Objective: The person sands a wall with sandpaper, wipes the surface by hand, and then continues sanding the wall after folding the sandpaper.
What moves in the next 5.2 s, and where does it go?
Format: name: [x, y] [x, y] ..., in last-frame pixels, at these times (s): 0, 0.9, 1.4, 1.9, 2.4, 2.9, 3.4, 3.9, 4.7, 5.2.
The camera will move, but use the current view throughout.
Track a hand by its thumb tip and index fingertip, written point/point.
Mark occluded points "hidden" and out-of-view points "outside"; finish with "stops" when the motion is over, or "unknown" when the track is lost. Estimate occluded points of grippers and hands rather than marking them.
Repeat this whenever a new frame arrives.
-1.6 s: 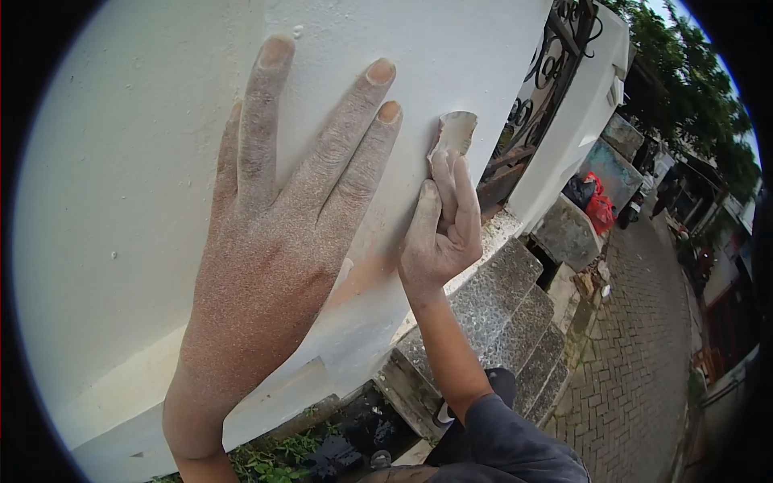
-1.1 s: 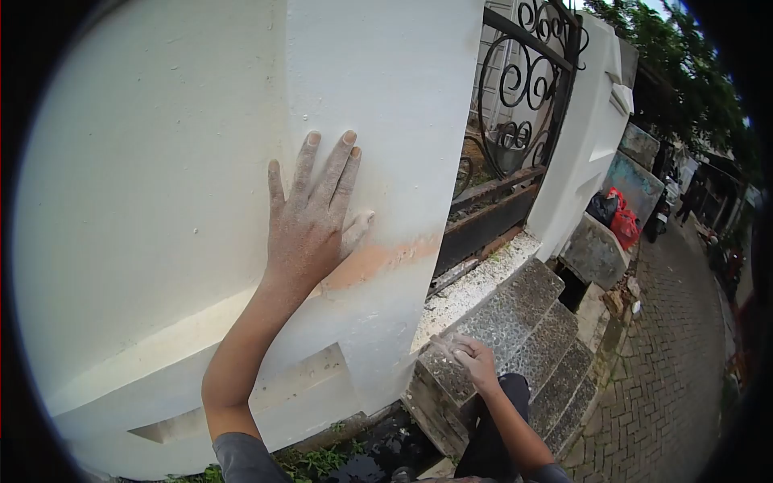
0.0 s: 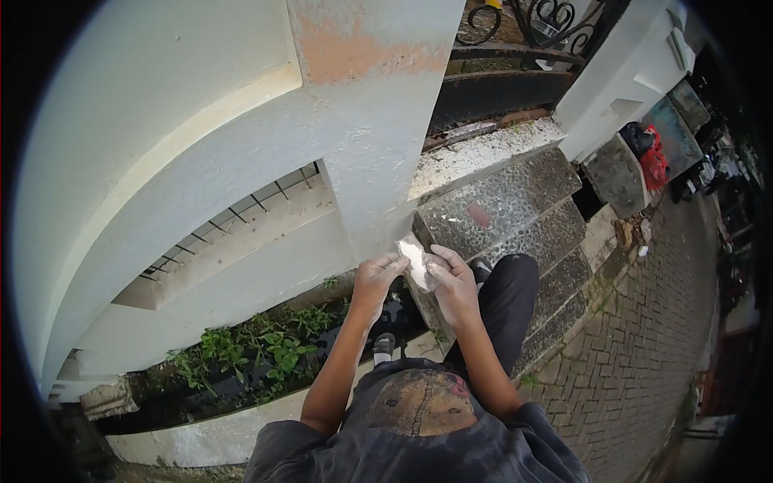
dusty folded piece of sandpaper: [414, 262] [370, 253] [400, 275] [384, 293] [380, 296] [382, 292] [384, 288] [387, 291] [388, 303] [382, 317]
left hand: [403, 262]/[410, 263] [370, 270]/[373, 260] [380, 279]/[385, 268] [382, 293]/[385, 284] [378, 298]/[382, 285] [382, 299]/[388, 291] [372, 289]/[376, 281] [372, 293]/[377, 285] [378, 294]/[379, 304] [381, 296]/[373, 302]
right hand: [432, 265]/[432, 248] [406, 306]/[426, 255] [415, 285]/[409, 275] [416, 294]/[427, 270] [406, 308]/[417, 277] [395, 313]/[393, 292] [413, 305]/[424, 270] [417, 312]/[426, 270] [401, 307]/[403, 305] [386, 314]/[385, 317]

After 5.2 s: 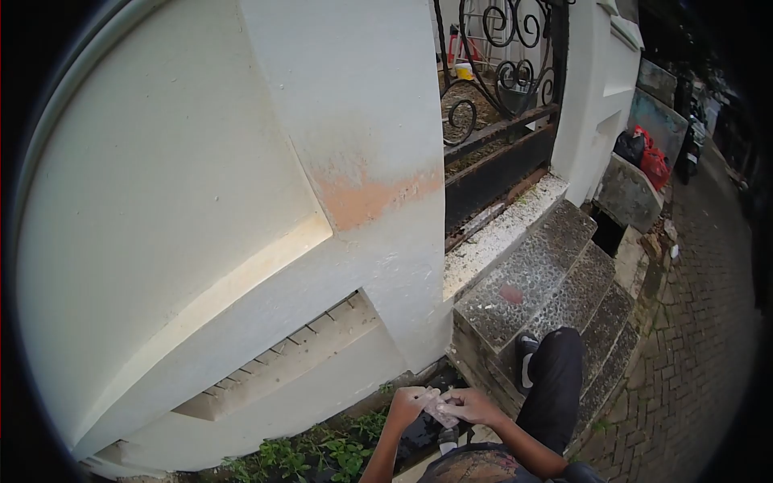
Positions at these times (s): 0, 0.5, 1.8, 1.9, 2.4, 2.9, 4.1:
dusty folded piece of sandpaper: [438, 409] [453, 399] [478, 338] [476, 326] [460, 264] [417, 195] [389, 178]
left hand: [434, 392]/[429, 399] [426, 371]/[420, 355] [382, 204]/[400, 180] [363, 158]/[376, 121] [316, 143]/[340, 117] [340, 174]/[358, 127] [338, 177]/[355, 131]
right hand: [442, 406]/[441, 409] [453, 403]/[461, 398] [482, 339]/[477, 337] [481, 326]/[476, 321] [465, 259]/[457, 256] [415, 210]/[413, 193] [385, 195]/[380, 175]

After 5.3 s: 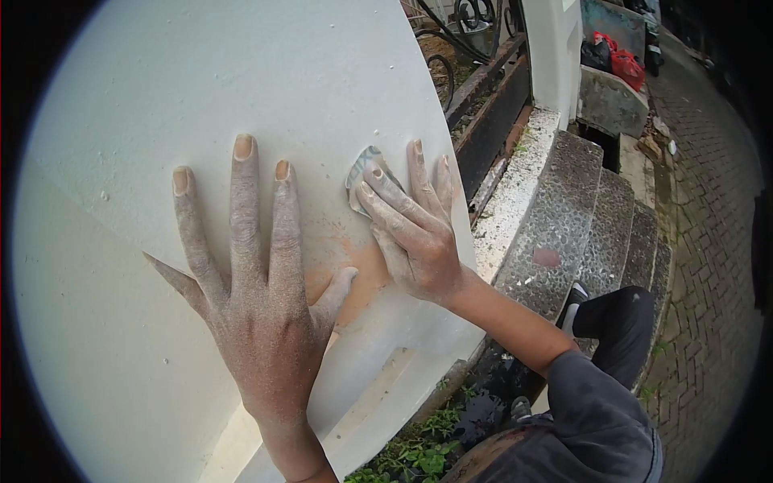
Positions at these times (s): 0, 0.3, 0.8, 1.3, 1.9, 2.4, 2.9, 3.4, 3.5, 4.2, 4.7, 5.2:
dusty folded piece of sandpaper: [368, 179] [349, 161] [382, 246] [318, 152] [395, 232] [345, 141] [384, 201] [397, 227] [373, 179] [354, 159] [336, 152] [379, 240]
left hand: [333, 287]/[295, 175] [333, 287]/[289, 175] [327, 287]/[274, 177] [325, 292]/[274, 177] [328, 290]/[276, 182] [334, 284]/[286, 180] [337, 282]/[287, 183] [331, 285]/[290, 183] [328, 286]/[292, 182] [323, 293]/[286, 181] [316, 282]/[257, 176] [315, 287]/[251, 180]
right hand: [374, 226]/[354, 198] [363, 213]/[343, 186] [383, 269]/[364, 251] [335, 203]/[308, 177] [392, 251]/[376, 232] [368, 198]/[346, 174] [384, 234]/[364, 214] [400, 252]/[383, 234] [387, 217]/[366, 191] [365, 202]/[340, 176] [347, 207]/[322, 182] [380, 257]/[358, 240]

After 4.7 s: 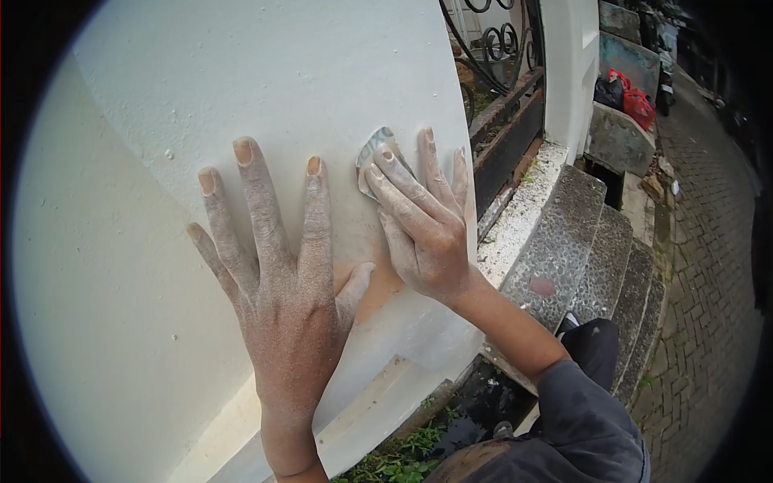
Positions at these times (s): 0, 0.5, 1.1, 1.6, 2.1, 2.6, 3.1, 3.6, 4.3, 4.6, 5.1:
dusty folded piece of sandpaper: [379, 162] [400, 247] [378, 163] [399, 246] [394, 205] [356, 124] [404, 242] [408, 205] [426, 224] [426, 231] [400, 179]
right hand: [382, 212]/[364, 187] [399, 263]/[382, 245] [382, 208]/[361, 177] [394, 270]/[379, 250] [396, 236]/[378, 210] [364, 191]/[348, 160] [406, 269]/[393, 250] [411, 232]/[395, 209] [424, 246]/[413, 229] [418, 251]/[407, 234] [397, 209]/[383, 185]

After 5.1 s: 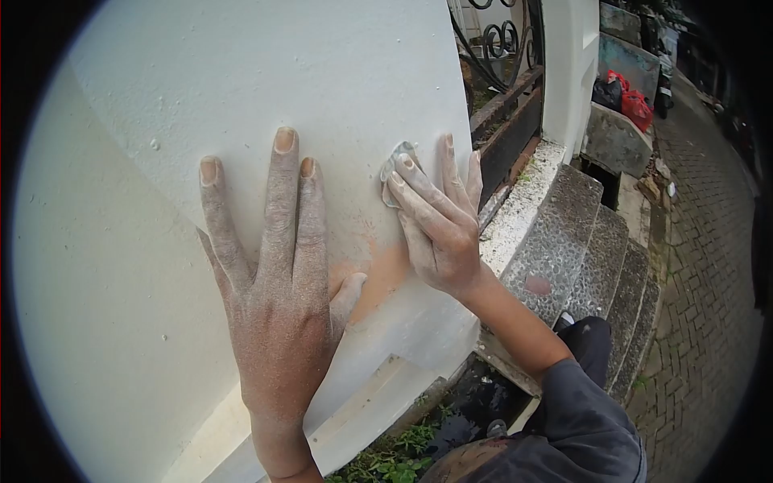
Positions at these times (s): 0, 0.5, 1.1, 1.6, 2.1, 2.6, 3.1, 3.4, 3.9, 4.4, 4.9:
dusty folded piece of sandpaper: [400, 174] [391, 141] [403, 202] [377, 120] [400, 226] [398, 203] [364, 108] [382, 166] [363, 160] [395, 248] [372, 170]
right hand: [396, 205]/[382, 180] [390, 189]/[376, 159] [415, 235]/[399, 213] [383, 175]/[363, 140] [397, 257]/[384, 236] [403, 232]/[385, 203] [377, 179]/[355, 147] [390, 205]/[369, 174] [365, 212]/[343, 187] [389, 265]/[374, 244] [383, 209]/[362, 181]

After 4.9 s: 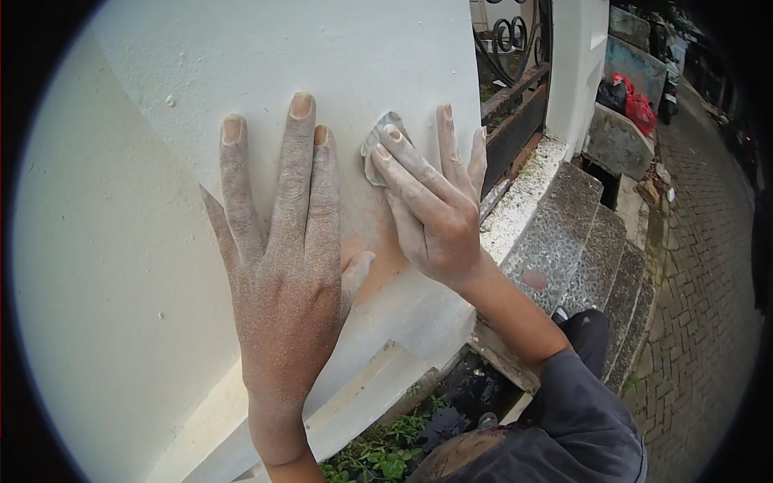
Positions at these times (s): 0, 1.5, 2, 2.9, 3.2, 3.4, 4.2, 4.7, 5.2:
dusty folded piece of sandpaper: [385, 149] hidden [397, 121] [401, 138] [405, 106] [428, 223] [425, 217] [434, 138] [431, 130]
left hand: [346, 270]/[325, 144] [344, 271]/[310, 135] [347, 265]/[314, 132] [350, 266]/[310, 132] [348, 268]/[312, 136] [343, 269]/[310, 136] [348, 272]/[308, 139] [348, 278]/[311, 139] [351, 275]/[314, 142]

